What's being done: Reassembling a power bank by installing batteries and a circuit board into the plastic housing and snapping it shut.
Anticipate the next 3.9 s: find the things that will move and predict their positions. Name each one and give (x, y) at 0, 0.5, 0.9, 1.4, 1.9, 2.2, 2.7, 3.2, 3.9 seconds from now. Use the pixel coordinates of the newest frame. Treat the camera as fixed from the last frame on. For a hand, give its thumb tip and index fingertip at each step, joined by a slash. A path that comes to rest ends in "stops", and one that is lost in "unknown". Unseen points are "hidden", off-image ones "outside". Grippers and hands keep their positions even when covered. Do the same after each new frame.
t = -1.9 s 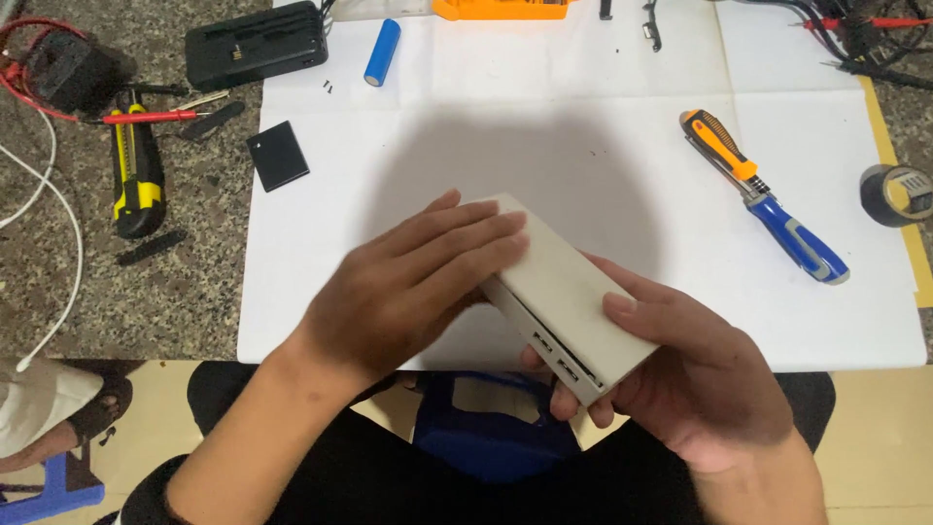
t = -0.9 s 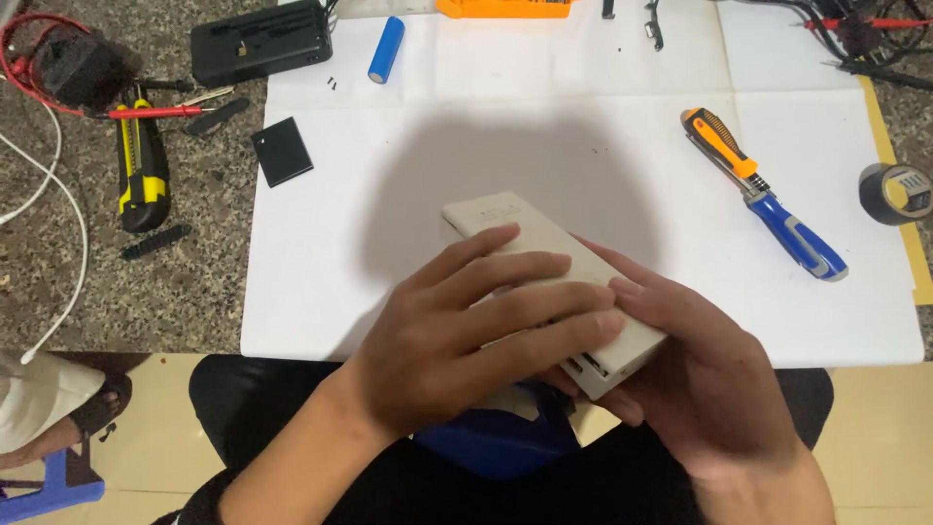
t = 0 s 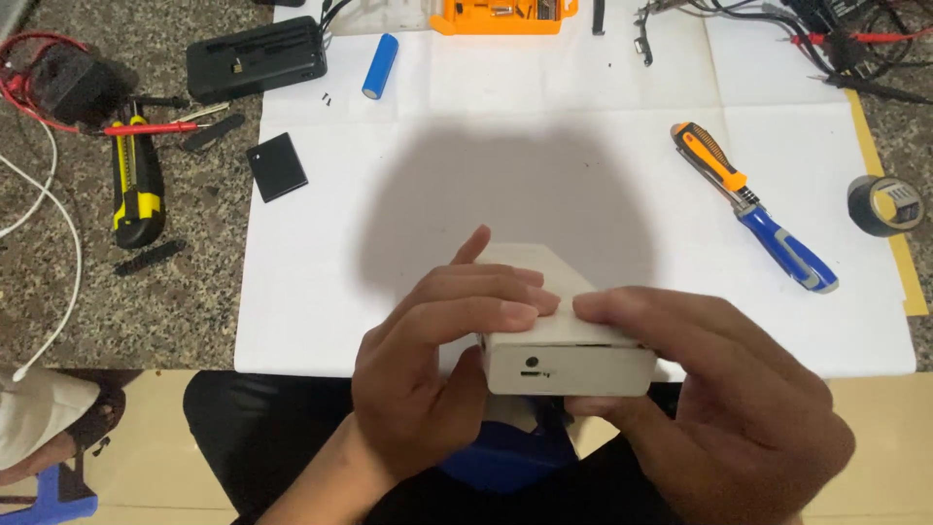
white power bank: (554, 324) (496, 321) (524, 318) (537, 299) (541, 288) (541, 292) (561, 313) (541, 384) (468, 379)
left hand: (493, 327)/(517, 318) (456, 327)/(454, 290) (509, 363)/(488, 280) (484, 309)/(476, 273) (486, 287)/(504, 256) (482, 278)/(497, 268) (512, 290)/(531, 280) (477, 424)/(509, 340) (342, 292)/(469, 339)
right hand: (557, 361)/(609, 299) (535, 364)/(578, 265) (584, 324)/(583, 298) (583, 310)/(603, 277) (581, 312)/(600, 275) (581, 311)/(594, 286) (593, 334)/(627, 310) (497, 414)/(568, 361) (463, 400)/(507, 375)

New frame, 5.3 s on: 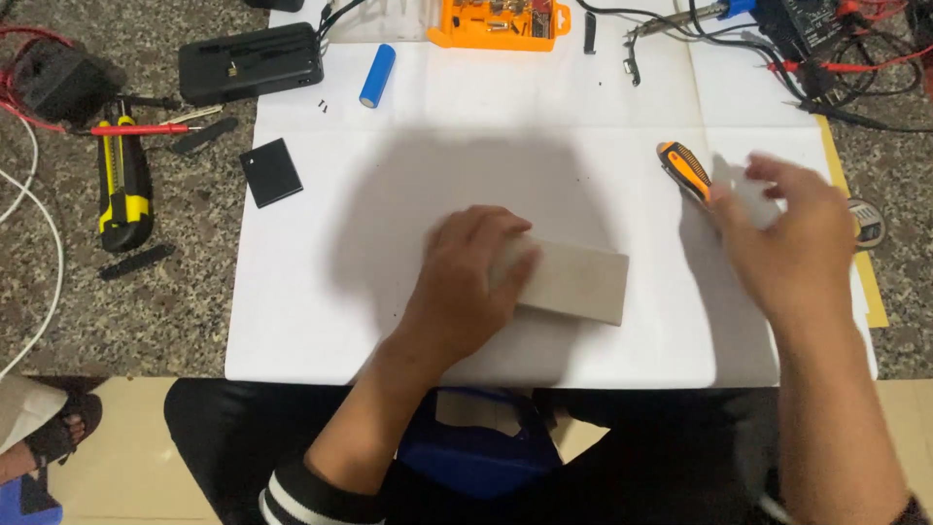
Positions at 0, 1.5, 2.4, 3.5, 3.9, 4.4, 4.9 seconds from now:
white power bank: (561, 280) (529, 251) (497, 258) (467, 271) stops
small black cover panel: (270, 172) (270, 172) (270, 172) (270, 172) (270, 172) (273, 162) (446, 184)
orange and black screwdriver: (690, 174) hidden hidden (770, 181) (769, 197) stops
left hand: (530, 256)/(524, 232) (538, 291)/(480, 198) (534, 295)/(470, 197) (379, 248)/(352, 282) (416, 287)/(385, 317) (303, 179)/(266, 128) (449, 226)/(467, 146)
right hand: (715, 191)/(751, 163) (626, 104)/(654, 179) (550, 202)/(582, 266) (786, 200)/(796, 163) (778, 249)/(771, 230) (779, 257)/(763, 239) (773, 255)/(761, 234)

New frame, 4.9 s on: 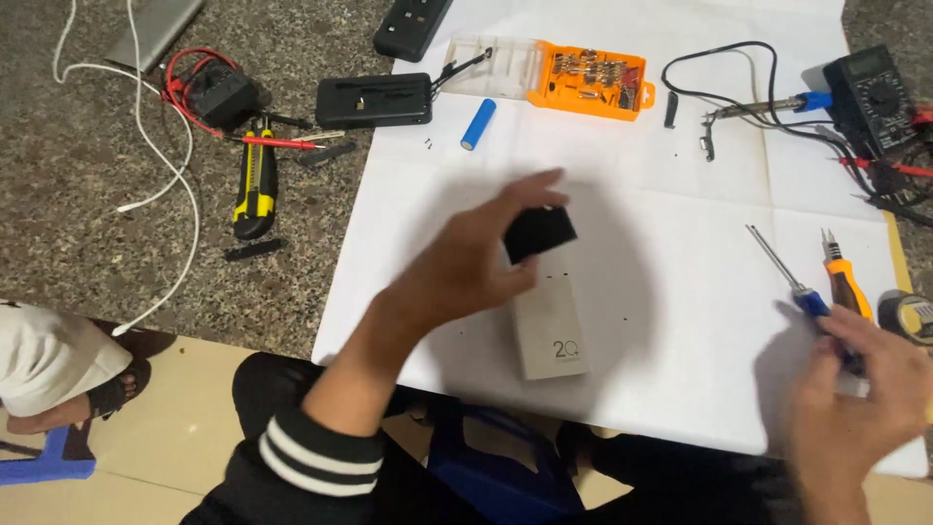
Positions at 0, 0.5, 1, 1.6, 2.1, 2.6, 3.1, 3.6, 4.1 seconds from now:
small black cover panel: (539, 232) (539, 253) (524, 189) (545, 249) (538, 259) (537, 259) (535, 260) (535, 270) (531, 267)
left hand: (529, 267)/(562, 202) (532, 285)/(518, 213) (524, 213)/(519, 205) (500, 239)/(489, 209) (516, 267)/(515, 238) (518, 270)/(519, 241) (514, 280)/(515, 243) (517, 291)/(517, 253) (509, 269)/(520, 245)
right hand: (837, 343)/(827, 321) (568, 272)/(585, 245) (552, 223)/(555, 191) (569, 232)/(562, 222) (558, 238)/(557, 227) (561, 241)/(562, 230) (551, 259)/(560, 238) (556, 298)/(555, 252) (547, 251)/(546, 253)

